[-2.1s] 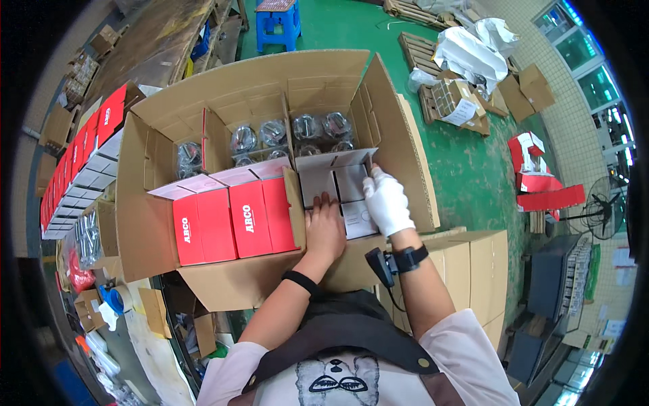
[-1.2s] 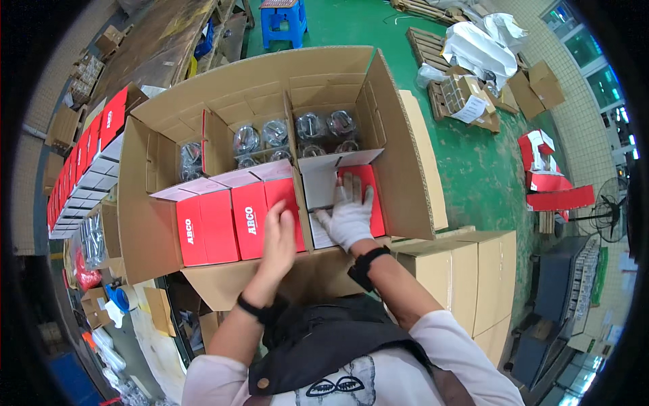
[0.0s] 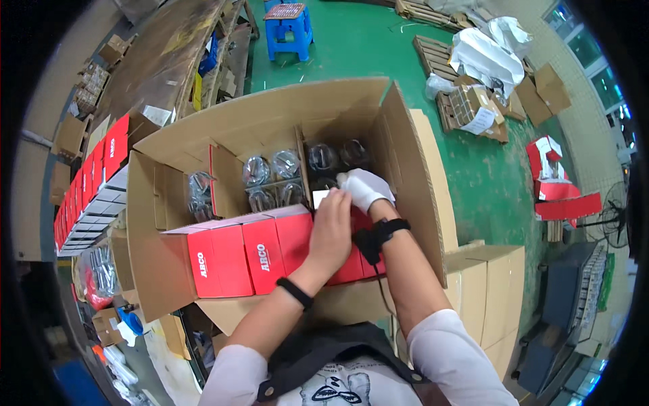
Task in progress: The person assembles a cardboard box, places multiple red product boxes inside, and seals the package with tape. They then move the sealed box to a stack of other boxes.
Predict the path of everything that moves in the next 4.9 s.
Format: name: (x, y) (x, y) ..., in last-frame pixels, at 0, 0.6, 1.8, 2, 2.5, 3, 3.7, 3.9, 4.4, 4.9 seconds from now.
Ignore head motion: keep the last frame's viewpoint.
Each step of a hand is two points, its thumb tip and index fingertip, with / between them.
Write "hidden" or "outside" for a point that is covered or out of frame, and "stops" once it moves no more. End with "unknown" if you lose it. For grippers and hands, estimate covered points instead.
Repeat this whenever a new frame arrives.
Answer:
red ARCO product box: (264, 181) (264, 181) (264, 181) (264, 181) (264, 181) (264, 181) (262, 181) (273, 178) (282, 181) (281, 181)
left hand: (348, 218)/(347, 197) (357, 193)/(347, 173) (343, 167)/(350, 169) (345, 173)/(359, 178) (335, 222)/(345, 218) (336, 160)/(313, 141) (288, 265)/(289, 254) (283, 213)/(273, 195) (292, 196)/(285, 181) (293, 193)/(287, 183)
right hand: (345, 176)/(351, 184) (348, 132)/(347, 130) (348, 161)/(362, 148) (348, 164)/(366, 144) (305, 156)/(322, 154) (340, 162)/(336, 158) (260, 206)/(270, 200) (279, 182)/(282, 180) (274, 150)/(275, 141) (272, 172)/(276, 152)

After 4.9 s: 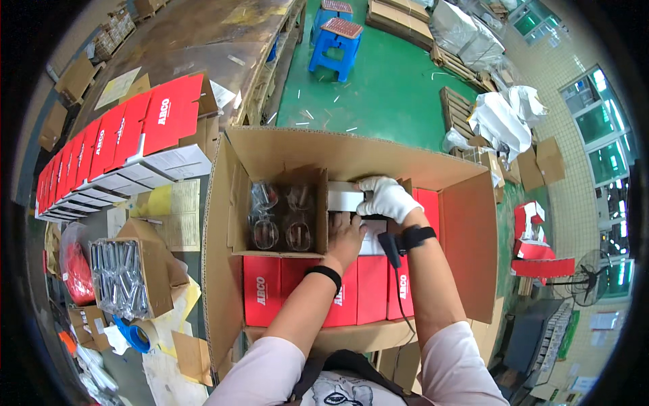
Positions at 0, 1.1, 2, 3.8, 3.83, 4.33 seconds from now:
left hand: (366, 229)/(360, 218) (358, 236)/(354, 214) (351, 271)/(360, 267) (295, 215)/(287, 210) (297, 215)/(289, 210) (301, 222)/(288, 211)
right hand: (362, 208)/(364, 187) (401, 206)/(397, 202) (319, 194)/(331, 182) (301, 168)/(305, 156) (299, 166)/(302, 153) (293, 197)/(292, 178)

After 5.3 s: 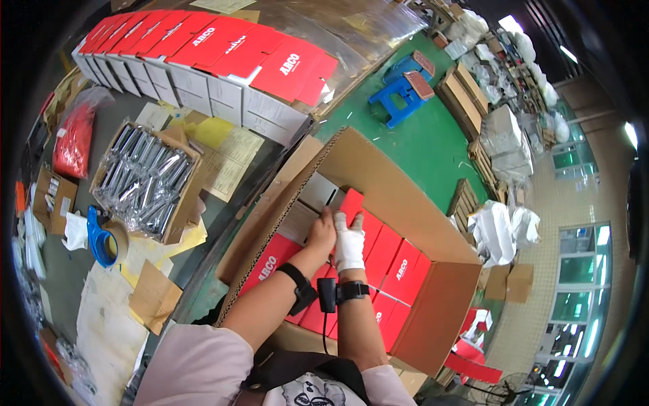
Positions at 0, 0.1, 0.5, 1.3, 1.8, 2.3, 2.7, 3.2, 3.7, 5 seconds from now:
large brown cardboard carton: (345, 264) (345, 264) (345, 264) (345, 264) (345, 270) (360, 285) (377, 294) (374, 279) (354, 258) hidden
red ARCO product box: (323, 210) (323, 208) (326, 213) (325, 218) (325, 221) (330, 223) (330, 223) hidden hidden hidden
left hand: (332, 207)/(332, 217) (329, 218)/(327, 210) (316, 215)/(311, 190) (326, 216)/(327, 188) (320, 235)/(320, 206) (207, 304)/(219, 278) (296, 290)/(294, 237) (324, 327)/(307, 297) (342, 279)/(343, 254) (277, 298)/(264, 274)
right hand: (335, 213)/(360, 207) (331, 213)/(358, 204) (315, 209)/(336, 196) (361, 277)/(357, 271) (362, 360)/(380, 365) (384, 391)/(387, 389) (430, 383)/(431, 354) (398, 361)/(390, 336) (467, 283)/(454, 274) (120, 243)/(111, 209)

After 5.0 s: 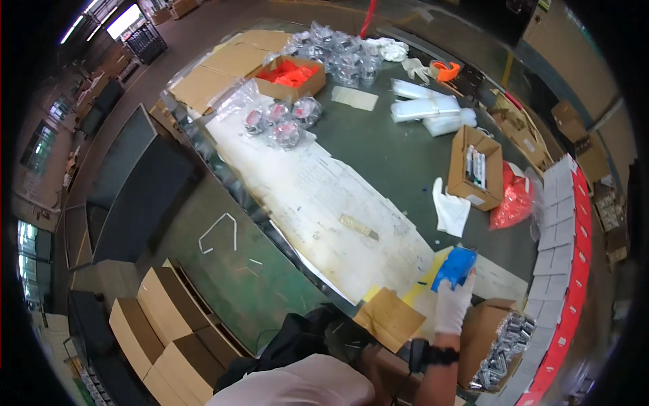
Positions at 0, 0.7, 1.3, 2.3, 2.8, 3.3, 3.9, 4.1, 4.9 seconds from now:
blue tape dispenser: (454, 269) outside outside outside outside outside outside (417, 331) (439, 280)
left hand: outside outside outside (435, 392)/(430, 381) outside outside outside (397, 352)/(401, 335) (501, 165)/(495, 160)
right hand: (445, 281)/(472, 268) outside outside outside outside outside outside outside outside

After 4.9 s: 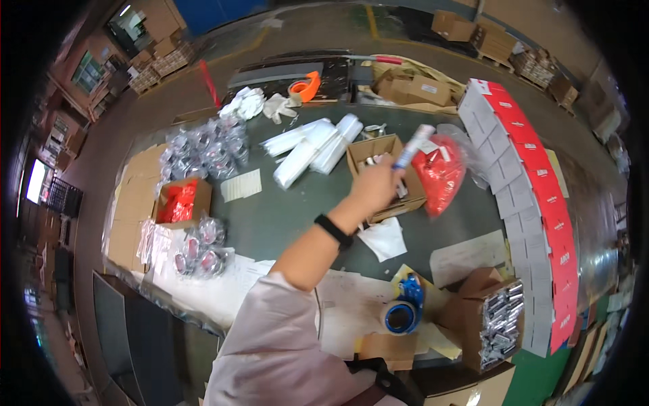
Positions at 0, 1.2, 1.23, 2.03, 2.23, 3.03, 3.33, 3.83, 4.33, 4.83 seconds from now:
large brown cardboard carton: (467, 391) (467, 391) (467, 391) (467, 391) (467, 391) (467, 391) outside (436, 379) (431, 383) (434, 397)
white marker with blue tip: (412, 148) (473, 388) (471, 384) (472, 380) (463, 401) (408, 229) hidden hidden hidden hidden
blue marker cap: (402, 162) (397, 391) (395, 389) (394, 389) (410, 393) (405, 243) hidden hidden hidden hidden
left hand: (401, 172)/(393, 168) (404, 381)/(385, 395) (401, 380)/(383, 395) (393, 391)/(394, 388) (407, 397)/(411, 389) (405, 251)/(404, 259) (448, 309)/(434, 325) (517, 332)/(508, 330) (517, 330)/(506, 332) (471, 364)/(466, 354)
right hand: outside/(454, 397) (462, 382)/(465, 382) (457, 379)/(460, 379) (460, 373)/(457, 378) (458, 392)/(457, 389) (450, 378)/(454, 365) outside outside outside outside

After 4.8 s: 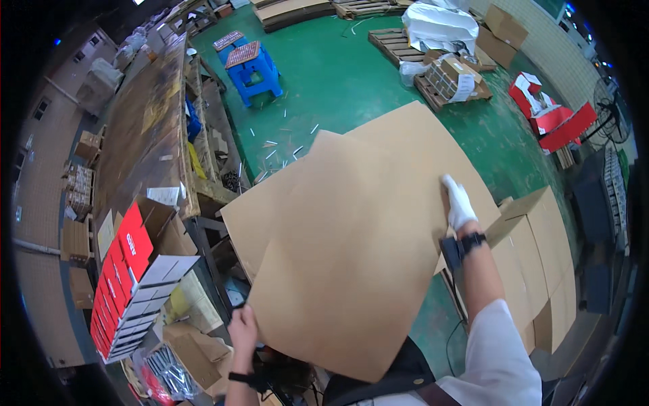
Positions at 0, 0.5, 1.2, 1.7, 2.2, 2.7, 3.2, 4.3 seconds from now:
large brown cardboard carton: (345, 254) (376, 256) (395, 251) (420, 288) (475, 352) (515, 392) (526, 379) (537, 346)
left hand: (248, 309)/(245, 315) (412, 375)/(418, 367) (313, 139)/(317, 161) (332, 150)/(337, 170) (489, 267)/(483, 279) (556, 318)/(553, 321) (557, 320)/(553, 323) (516, 363)/(517, 356)
right hand: (442, 176)/(439, 181) (406, 160)/(394, 148) (421, 318)/(404, 318) (434, 326)/(414, 326) (473, 386)/(458, 382) outside outside/(508, 404) (515, 390)/(513, 391)

